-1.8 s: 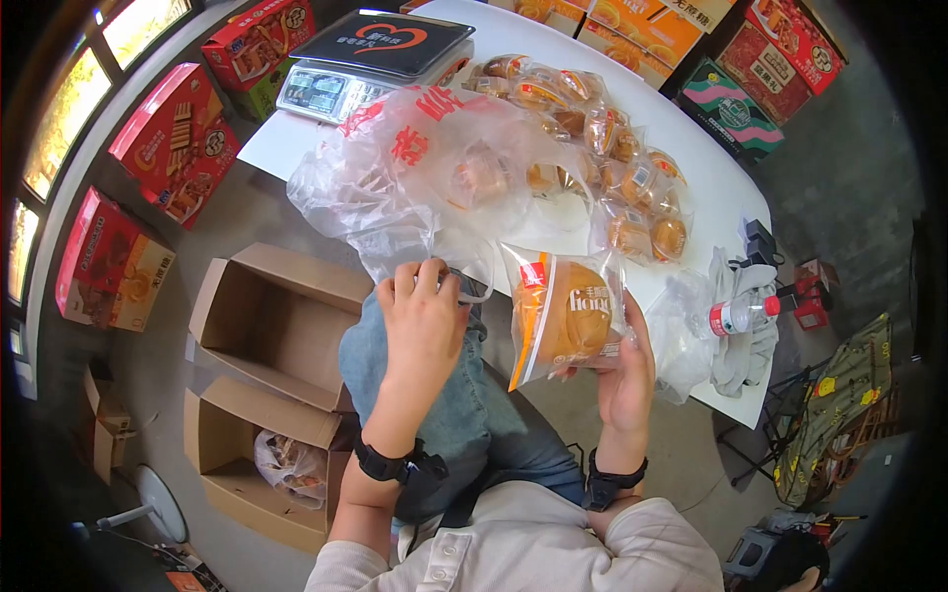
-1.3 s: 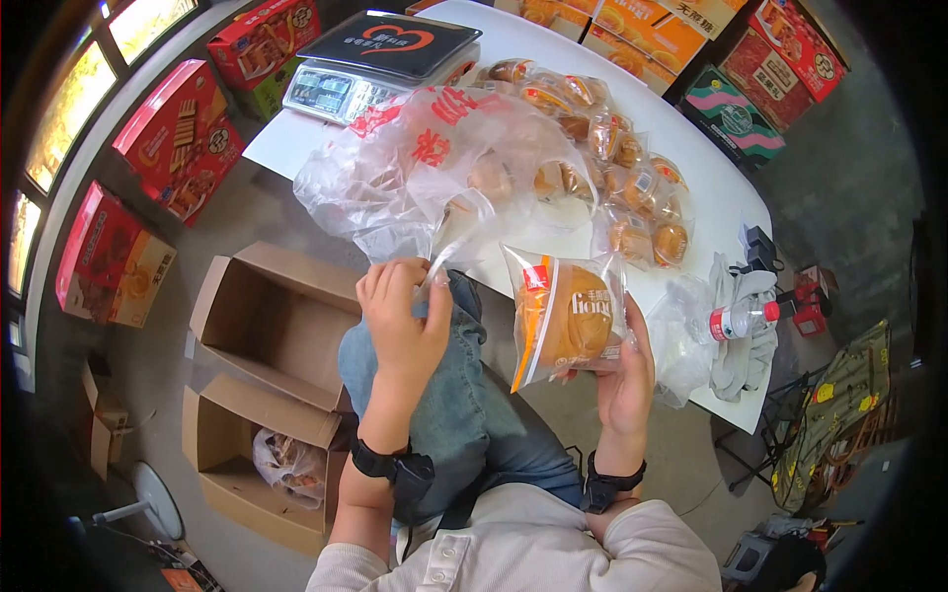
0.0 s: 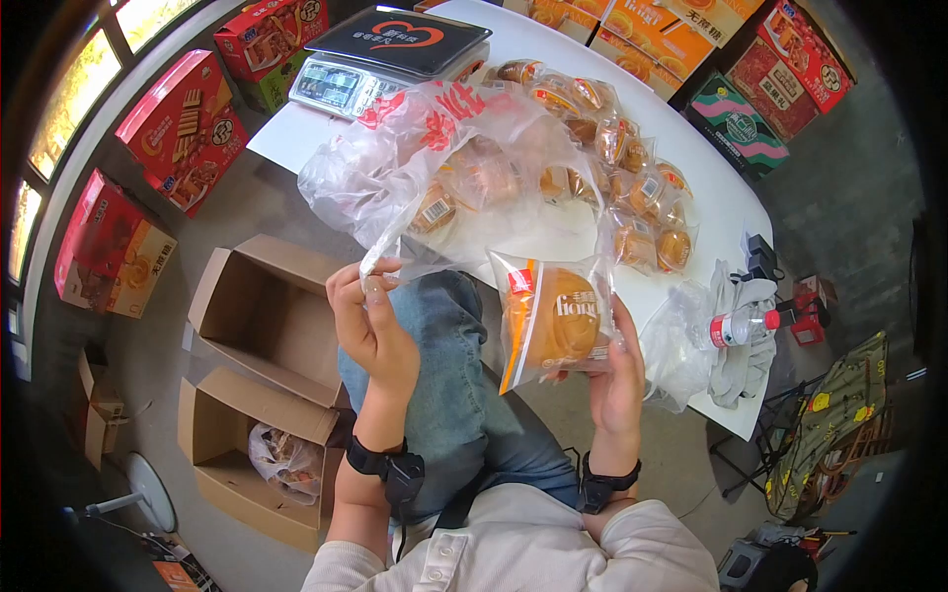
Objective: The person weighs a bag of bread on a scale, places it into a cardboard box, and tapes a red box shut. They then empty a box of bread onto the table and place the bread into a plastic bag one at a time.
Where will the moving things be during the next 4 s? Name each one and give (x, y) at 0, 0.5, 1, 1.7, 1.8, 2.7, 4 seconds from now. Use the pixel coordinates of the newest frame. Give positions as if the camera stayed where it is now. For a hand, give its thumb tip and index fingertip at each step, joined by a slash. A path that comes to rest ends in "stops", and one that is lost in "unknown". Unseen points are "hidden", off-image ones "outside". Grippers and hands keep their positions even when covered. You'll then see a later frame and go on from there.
translucent plastic bag with red print: (441, 175) (427, 173) (393, 175) (375, 178) (369, 177) (374, 181) (354, 207)
wrapped bread bun: (555, 317) (538, 312) (509, 289) (363, 244) (363, 245) (358, 238) (358, 238)
left hand: (371, 288)/(389, 288) (366, 271)/(377, 271) (334, 302)/(385, 278) (368, 349)/(407, 323) (363, 348)/(402, 322) (364, 355)/(404, 318) (373, 371)/(413, 326)
right hand: (616, 339)/(608, 294) (602, 331)/(597, 283) (577, 308)/(579, 264) (378, 238)/(377, 202) (397, 242)/(396, 211) (563, 288)/(547, 281) (585, 309)/(568, 305)

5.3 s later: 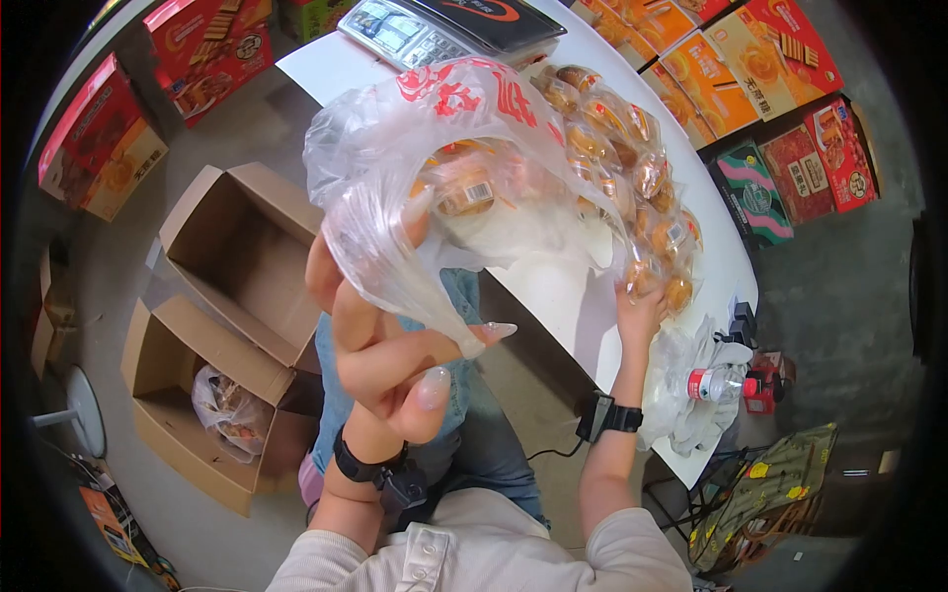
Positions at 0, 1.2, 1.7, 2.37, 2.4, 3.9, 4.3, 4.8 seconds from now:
translucent plastic bag with red print: (441, 166) (464, 157) (448, 141) (447, 144) (446, 145) (484, 168) (480, 169) (466, 184)
wrapped bread bun: (641, 278) (603, 316) (509, 178) hidden hidden (511, 164) stops
wrapped bread bun: hidden hidden (645, 271) (645, 271) (645, 273) hidden hidden (631, 317)
left hand: (447, 373)/(470, 336) (455, 369)/(475, 335) (454, 373)/(481, 342) (415, 371)/(447, 340) (416, 370)/(449, 338) (447, 360)/(475, 333) (450, 371)/(477, 329) (498, 392)/(474, 309)
right hand: (622, 285)/(665, 280) (660, 329)/(603, 294) (569, 210)/(520, 198) (645, 292)/(646, 278) (646, 286)/(653, 276) unknown

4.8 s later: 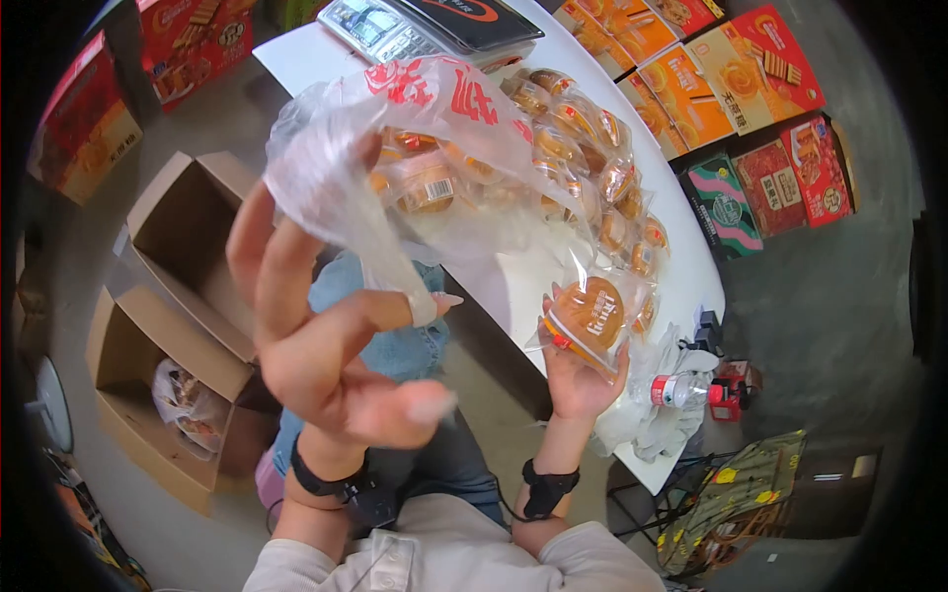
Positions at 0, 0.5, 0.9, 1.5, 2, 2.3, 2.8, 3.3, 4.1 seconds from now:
translucent plastic bag with red print: (407, 160) (380, 189) (400, 164) (345, 124) (332, 113) (333, 112) (312, 112) (268, 107) (299, 136)
wrapped bread bun: (588, 315) (560, 304) (536, 295) (457, 281) (455, 255) (386, 168) hidden hidden hidden
wrapped bread bun: hidden hidden hidden hidden hidden hidden (504, 113) (531, 162) (610, 240)
left hand: (424, 382)/(416, 298) (416, 329)/(409, 304) (411, 395)/(402, 352) (323, 452)/(391, 375) (327, 423)/(376, 377) (306, 418)/(362, 367) (225, 409)/(325, 363) (208, 403)/(309, 369) (225, 401)/(313, 355)

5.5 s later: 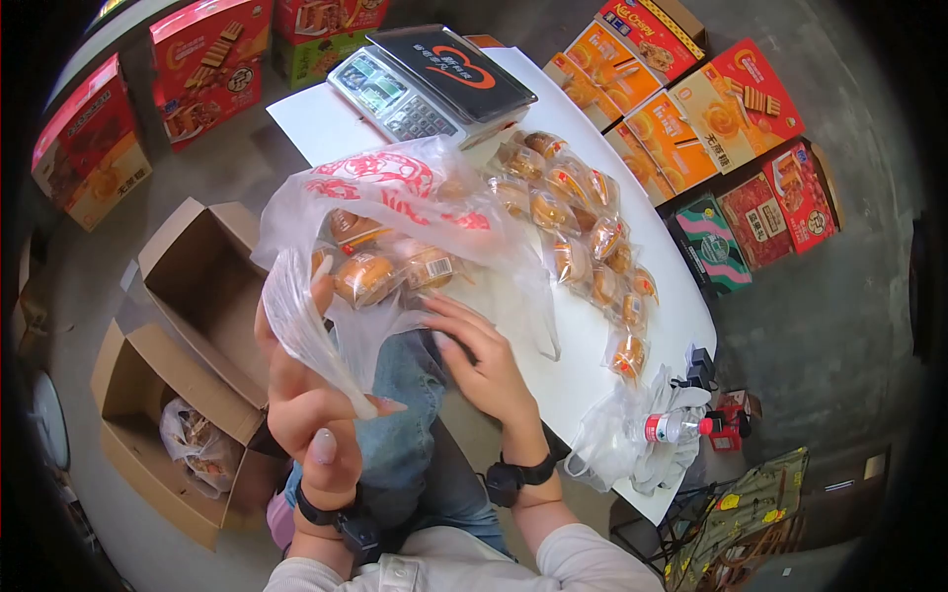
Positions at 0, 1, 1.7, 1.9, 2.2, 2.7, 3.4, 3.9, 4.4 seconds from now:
translucent plastic bag with red print: (393, 240) (405, 246) (473, 262) (486, 267) (484, 262) (510, 254) (498, 266) (518, 270) (470, 266)
wrapped bread bun: (628, 355) (622, 348) (611, 374) (600, 387) (530, 386) (448, 246) hidden hidden hidden
left hand: (331, 442)/(383, 408) (357, 441)/(406, 420) (425, 461)/(446, 425) (465, 463)/(465, 429) (497, 464)/(487, 432) (505, 470)/(494, 438) (484, 488)/(465, 461) (343, 439)/(351, 420) (321, 253)/(293, 228)
right hand: (443, 343)/(430, 318) (607, 353)/(643, 344) (645, 385)/(600, 343) (640, 399)/(591, 349) (501, 414)/(508, 333) (419, 296)/(420, 255) (660, 318)/(651, 305) (689, 298)/(681, 280) (626, 359)/(628, 324)

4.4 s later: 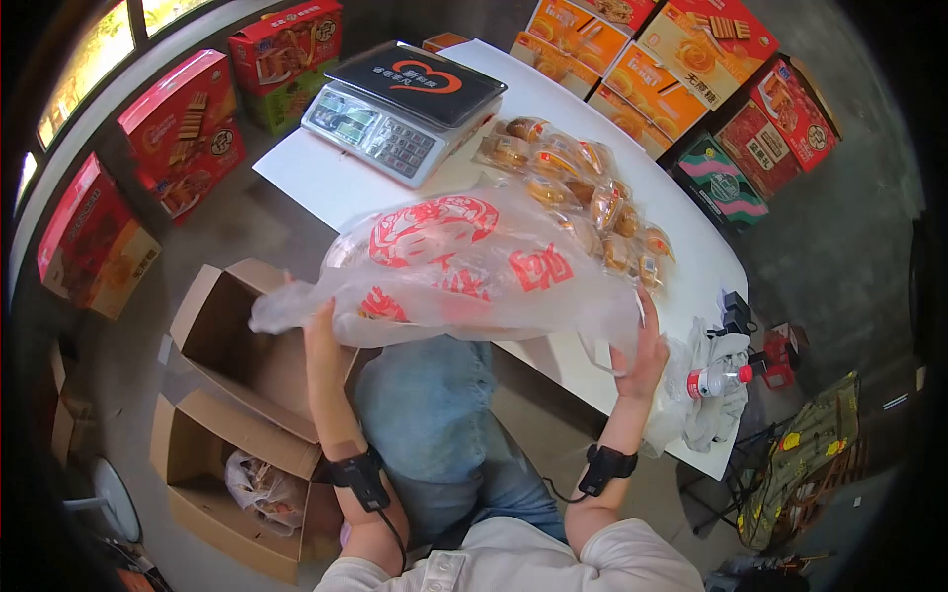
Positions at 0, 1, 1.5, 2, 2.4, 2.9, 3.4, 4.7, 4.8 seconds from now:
translucent plastic bag with red print: (467, 274) (463, 201) (476, 218) (513, 227) (520, 247) (514, 254) (513, 236) (499, 251) (503, 251)
wrapped bread bun: hidden (583, 305) (583, 305) (583, 305) (583, 305) (583, 305) (583, 305) (624, 335) (624, 338)
left hand: (330, 295)/(302, 277) (415, 256)/(377, 252) (525, 262)/(512, 226) (577, 298)/(584, 261) (536, 297)/(531, 251) (440, 277)/(433, 265) (452, 234)/(454, 216) (382, 296)/(382, 289) (383, 298)/(383, 292)
right hand: (640, 328)/(638, 292) (480, 247)/(495, 215) (524, 299)/(533, 268) (582, 286)/(581, 269) (598, 300)/(594, 285) (574, 324)/(577, 326) (512, 325)/(510, 327) (668, 354)/(627, 316) (668, 356)/(629, 317)

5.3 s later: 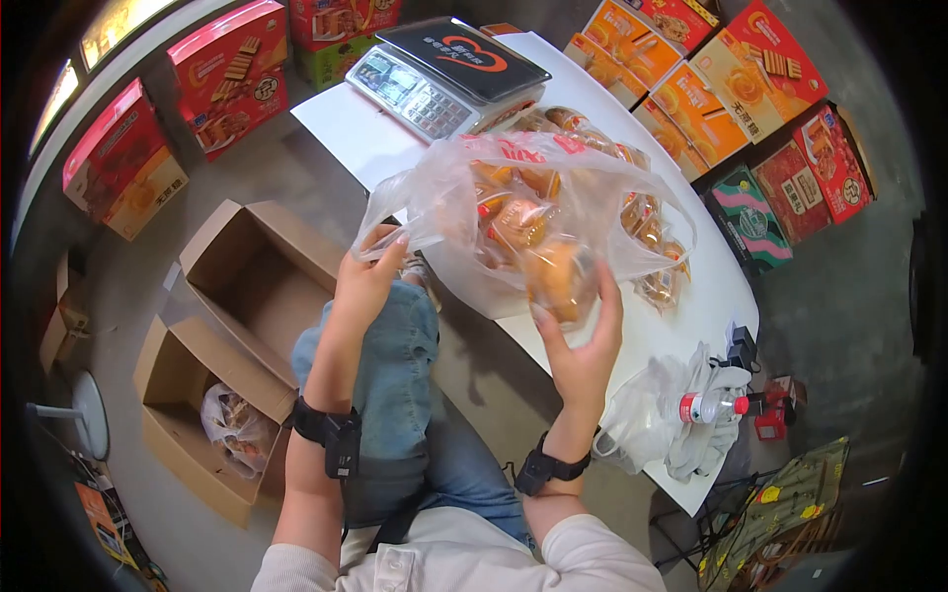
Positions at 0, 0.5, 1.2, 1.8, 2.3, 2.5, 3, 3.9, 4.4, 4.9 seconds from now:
wrapped bread bun: (560, 278) (480, 212) (488, 202) stops
wrapped bread bun: hidden hidden hidden hidden hidden hidden (601, 318) (580, 371) (567, 358) (581, 275)
left hand: (405, 239)/(405, 238) (418, 245)/(420, 249) (422, 250)/(430, 256) (432, 270)/(434, 273) (443, 273)/(446, 277) (437, 270)/(440, 279) (435, 270)/(437, 280) (421, 269)/(426, 276) (421, 265)/(427, 274) (381, 242)/(433, 267)
right hand: (545, 312)/(603, 263) (481, 275)/(492, 233) unknown

